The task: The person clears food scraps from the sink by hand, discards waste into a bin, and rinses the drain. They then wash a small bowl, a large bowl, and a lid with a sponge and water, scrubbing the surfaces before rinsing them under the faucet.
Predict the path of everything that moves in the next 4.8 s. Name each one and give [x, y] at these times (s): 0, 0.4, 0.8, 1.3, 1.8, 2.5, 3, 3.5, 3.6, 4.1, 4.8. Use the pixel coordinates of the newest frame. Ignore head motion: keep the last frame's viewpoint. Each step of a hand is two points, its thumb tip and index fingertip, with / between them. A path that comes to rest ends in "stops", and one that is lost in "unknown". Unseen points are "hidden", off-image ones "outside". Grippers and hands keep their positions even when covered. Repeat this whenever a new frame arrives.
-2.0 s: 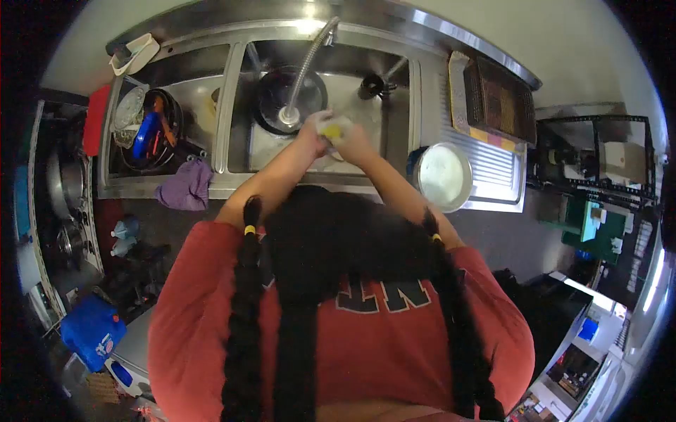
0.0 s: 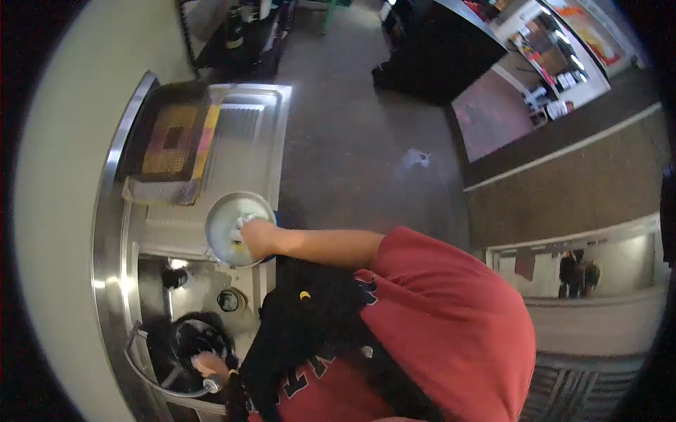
yellow soapy sponge: [241, 232] [206, 265] [194, 296] [210, 302] [203, 279] [204, 306] [205, 305] [198, 306] [203, 316] [198, 311] [199, 297]
bunch of dark cutlery: hidden [206, 325] [209, 323] [202, 293] hidden hidden hidden hidden hidden hidden hidden
left hand: [202, 351]/[198, 352] [201, 327]/[199, 321] [214, 325]/[208, 312] [213, 305]/[204, 300] unknown
right hand: [247, 246]/[237, 236] [214, 284]/[203, 267] [202, 315]/[201, 308] [200, 286]/[197, 296] [197, 294]/[198, 285] [221, 314]/[219, 307] [227, 311]/[222, 303] [203, 316]/[205, 307] [208, 328]/[206, 317] [200, 323]/[202, 314] [207, 315]/[188, 299]

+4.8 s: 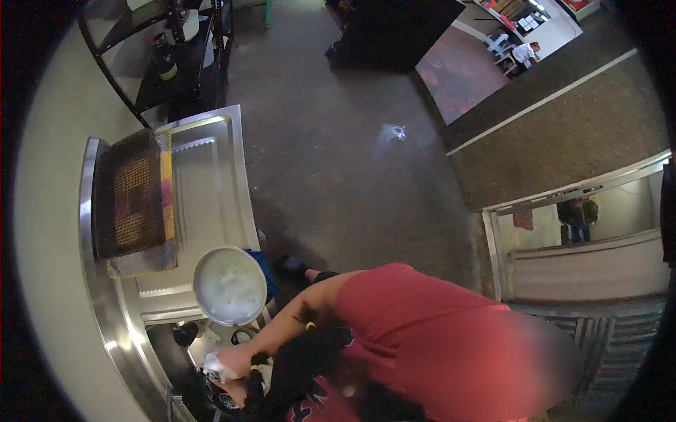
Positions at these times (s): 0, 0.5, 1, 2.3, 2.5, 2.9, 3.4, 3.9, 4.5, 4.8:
yellow soapy sponge: [214, 365] [215, 363] [215, 364] [234, 297] [231, 295] [213, 332] [244, 375] [252, 385] [255, 394] [240, 385]
right hand: [227, 379]/[206, 370] [229, 381]/[216, 371] [224, 378]/[215, 368] [237, 301]/[218, 295] [234, 301]/[219, 292] [215, 338]/[199, 331] [244, 375]/[229, 375] [252, 385]/[238, 384] [256, 393]/[241, 394] [241, 387]/[227, 383]

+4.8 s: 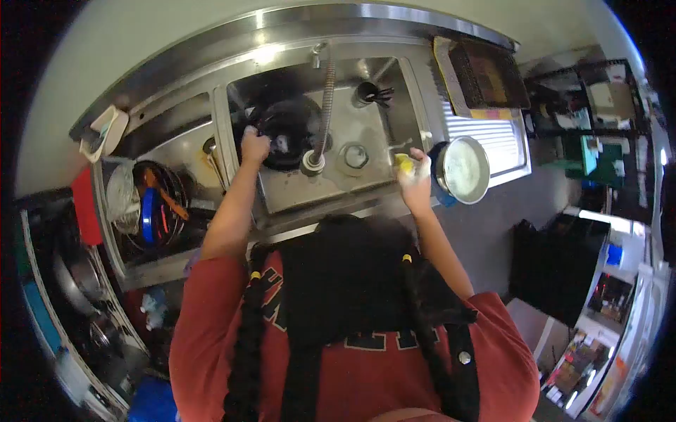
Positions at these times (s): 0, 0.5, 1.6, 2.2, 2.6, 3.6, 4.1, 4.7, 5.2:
yellow soapy sponge: [405, 165] [357, 161] [390, 135] [404, 117] [399, 135] [463, 161] [453, 166] [457, 176] [473, 163]
small black bowl: [254, 121] [348, 151] [369, 156] [386, 131] [381, 135] [371, 135] stops
left hand: [267, 133]/[262, 126] [341, 140]/[354, 143] [374, 153]/[377, 137] [396, 151]/[396, 136] [398, 152]/[394, 143] [374, 148]/[373, 146] [308, 142]/[294, 138] [310, 150]/[285, 132] [308, 164]/[300, 158]
right hand: [400, 165]/[407, 151] [362, 161]/[360, 153] [377, 138]/[380, 127] [392, 111]/[383, 105] [399, 124]/[389, 120] [460, 162]/[456, 152] [448, 173]/[451, 162] [453, 175]/[456, 164] [469, 160]/[479, 146]

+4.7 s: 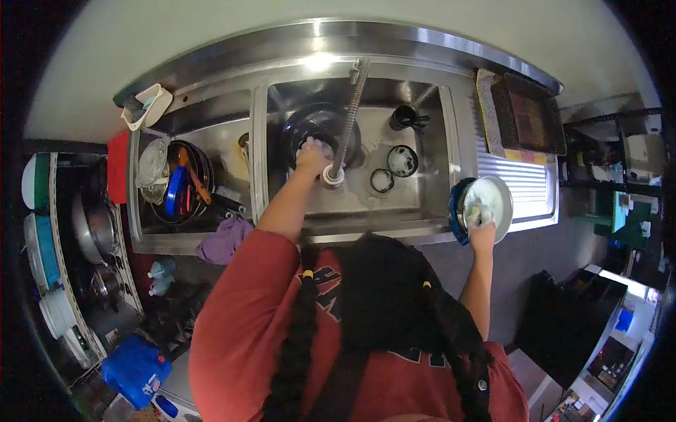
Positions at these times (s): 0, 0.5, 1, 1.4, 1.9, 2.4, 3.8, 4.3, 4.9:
yellow soapy sponge: [476, 215] [493, 205] [420, 164] [419, 166] [417, 168] [414, 162] [446, 187] [490, 209] [500, 204]
small dark cup-like bowl: [315, 148] [315, 155] [402, 177] [427, 169] [409, 170] [400, 173] [390, 170] [413, 162] [413, 162]
round dark lid: hidden hidden [329, 158] [329, 158] [329, 158] [329, 158] [329, 158] [329, 158] [315, 149]
left hand: [337, 163]/[317, 142] [331, 177]/[325, 170] [403, 181]/[404, 170] [417, 187]/[418, 173] [402, 185]/[404, 177] [391, 178]/[395, 172] [381, 170]/[376, 163] [371, 156]/[363, 150] [329, 155]/[325, 155]
right hand: [472, 213]/[477, 202] [489, 200]/[502, 188] [411, 164]/[409, 158] [419, 149]/[410, 145] [418, 150]/[406, 149] [412, 151]/[405, 149] [447, 195]/[448, 182] [486, 207]/[494, 201] [495, 201]/[504, 190]

